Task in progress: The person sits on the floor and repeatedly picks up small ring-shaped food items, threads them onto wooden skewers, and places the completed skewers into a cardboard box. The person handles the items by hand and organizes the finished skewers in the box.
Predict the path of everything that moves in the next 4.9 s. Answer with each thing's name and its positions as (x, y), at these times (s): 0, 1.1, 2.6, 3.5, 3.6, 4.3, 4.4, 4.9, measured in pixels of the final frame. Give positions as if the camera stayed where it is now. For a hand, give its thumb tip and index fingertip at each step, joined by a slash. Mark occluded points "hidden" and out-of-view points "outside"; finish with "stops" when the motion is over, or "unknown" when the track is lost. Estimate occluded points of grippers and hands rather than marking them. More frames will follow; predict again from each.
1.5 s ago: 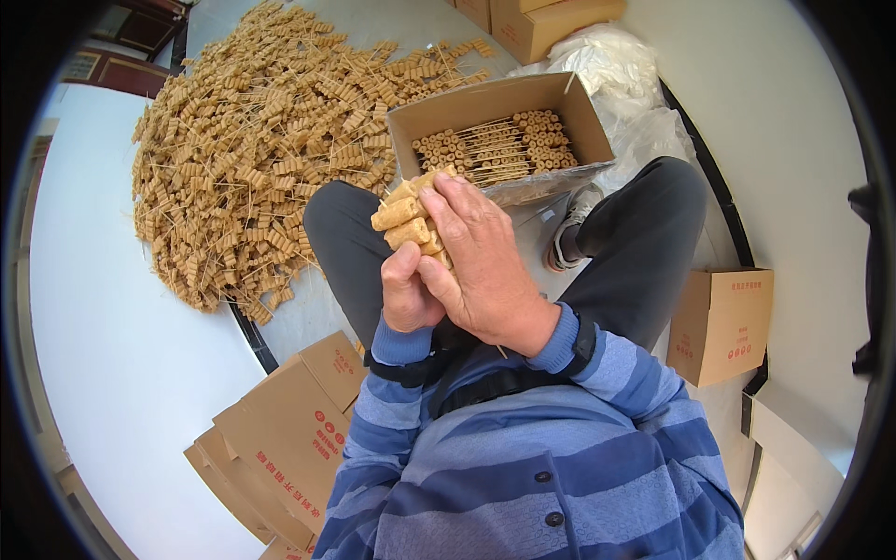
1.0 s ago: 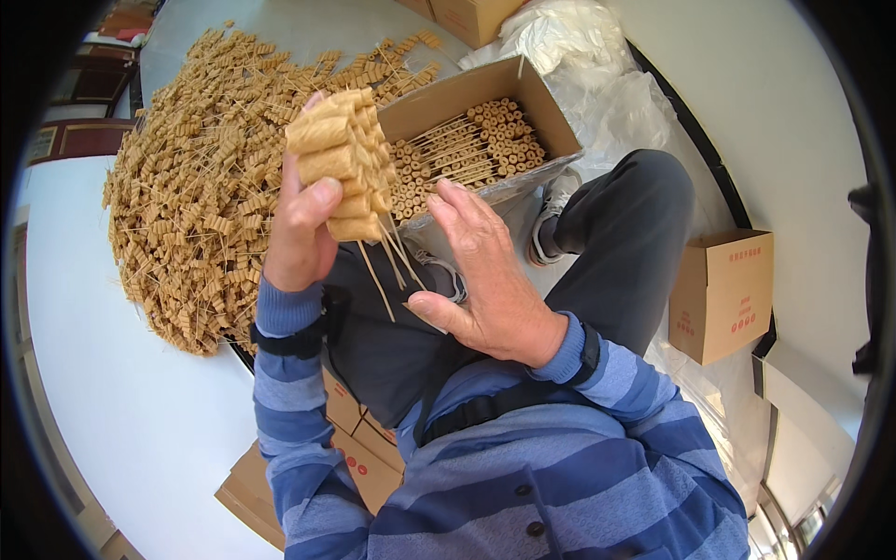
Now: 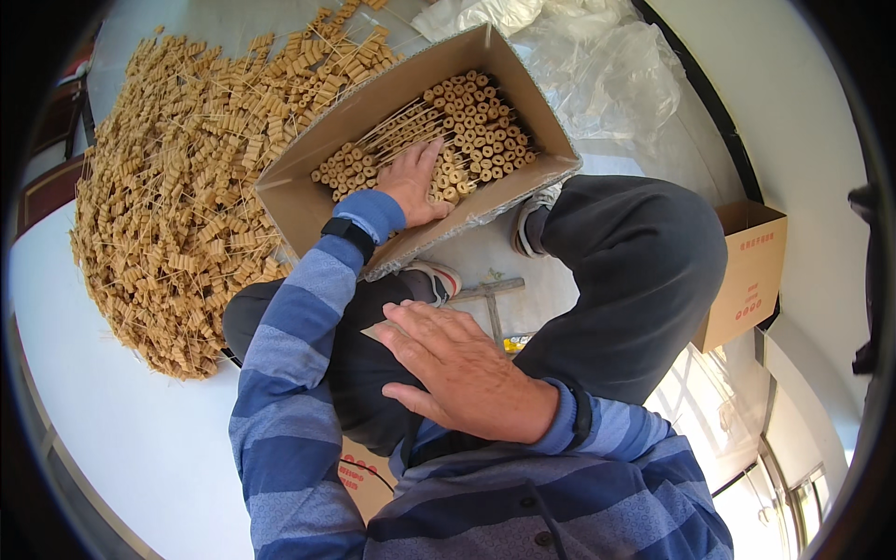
single skewer of tan food rings: hidden hidden (440, 156) (448, 137) stops
left hand: (446, 208)/(437, 137) (440, 189)/(414, 145) (362, 196)/(369, 183) (405, 211)/(389, 209) (404, 211)/(389, 209) (395, 204)/(395, 202) (398, 205)/(399, 204) (390, 211)/(391, 210)
right hand: (395, 392)/(386, 329) (409, 380)/(401, 343) (472, 163)/(464, 152) (479, 133)/(475, 124) (480, 133)/(475, 125) (477, 146)/(469, 134) (475, 146)/(468, 134) (481, 142)/(474, 131)

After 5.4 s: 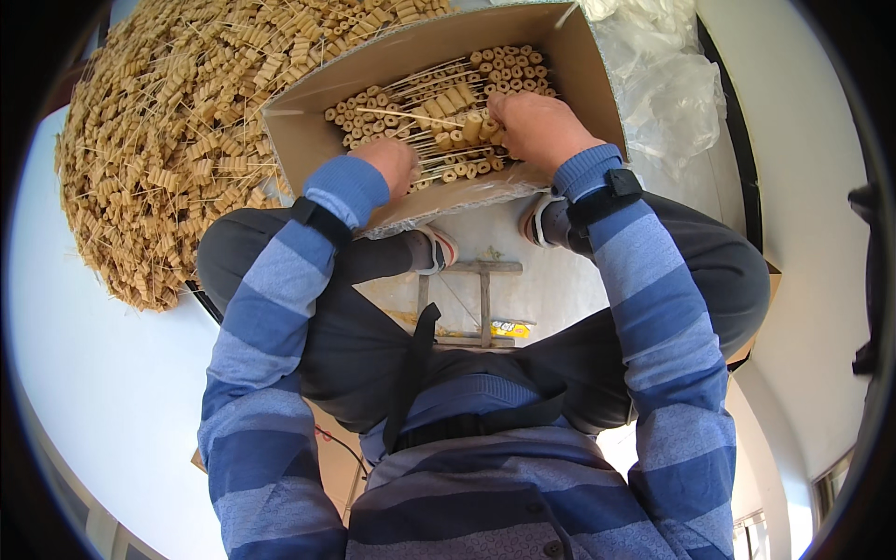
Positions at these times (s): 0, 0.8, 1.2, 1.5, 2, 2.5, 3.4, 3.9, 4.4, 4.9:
single skewer of tan food rings: (475, 126) (464, 139) (478, 140) (481, 131) (478, 133) (479, 134) (491, 117) (491, 116) (458, 140) (457, 136)
left hand: (411, 173)/(409, 172) (366, 134)/(363, 131) (368, 169)/(371, 166) (400, 168)/(410, 163) (414, 166)/(410, 163) (411, 168)/(411, 166) (413, 172)/(412, 167) (447, 176)/(451, 168) (439, 179)/(451, 167) (433, 141)/(439, 109)
right hand: (512, 126)/(504, 116) (489, 143)/(485, 139) (506, 138)/(504, 135) (512, 130)/(505, 120) (510, 135)/(503, 126) (509, 137)/(504, 128) (521, 131)/(521, 118) (523, 124)/(515, 113) (483, 144)/(476, 139) (482, 147)/(475, 142)

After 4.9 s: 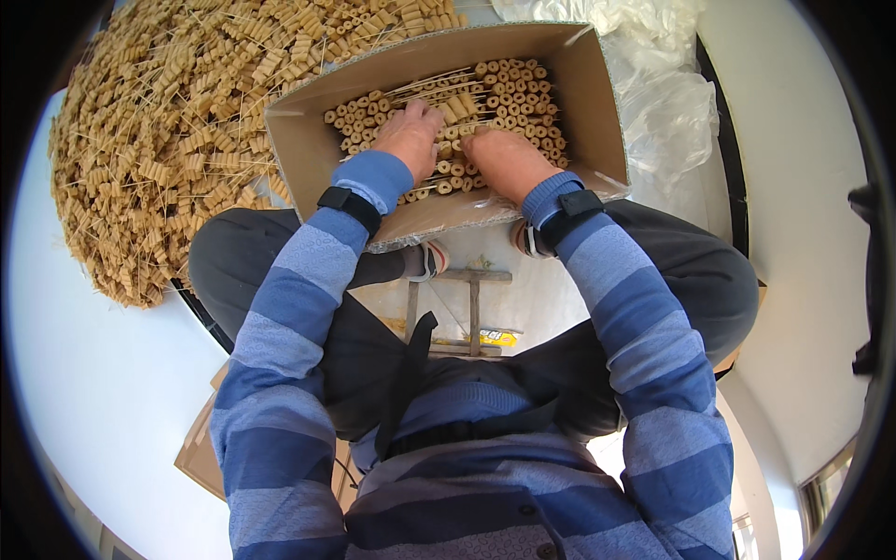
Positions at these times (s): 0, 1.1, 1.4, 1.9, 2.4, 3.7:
left hand: (432, 148)/(440, 116) (425, 114)/(441, 101) (388, 106)/(394, 80) (154, 262)/(152, 230) (257, 290)/(256, 283) (285, 227)/(287, 227)
right hand: (482, 157)/(475, 152) (500, 148)/(476, 123) (490, 146)/(472, 116) (502, 120)/(493, 89) (501, 203)/(488, 179) (468, 219)/(457, 210)

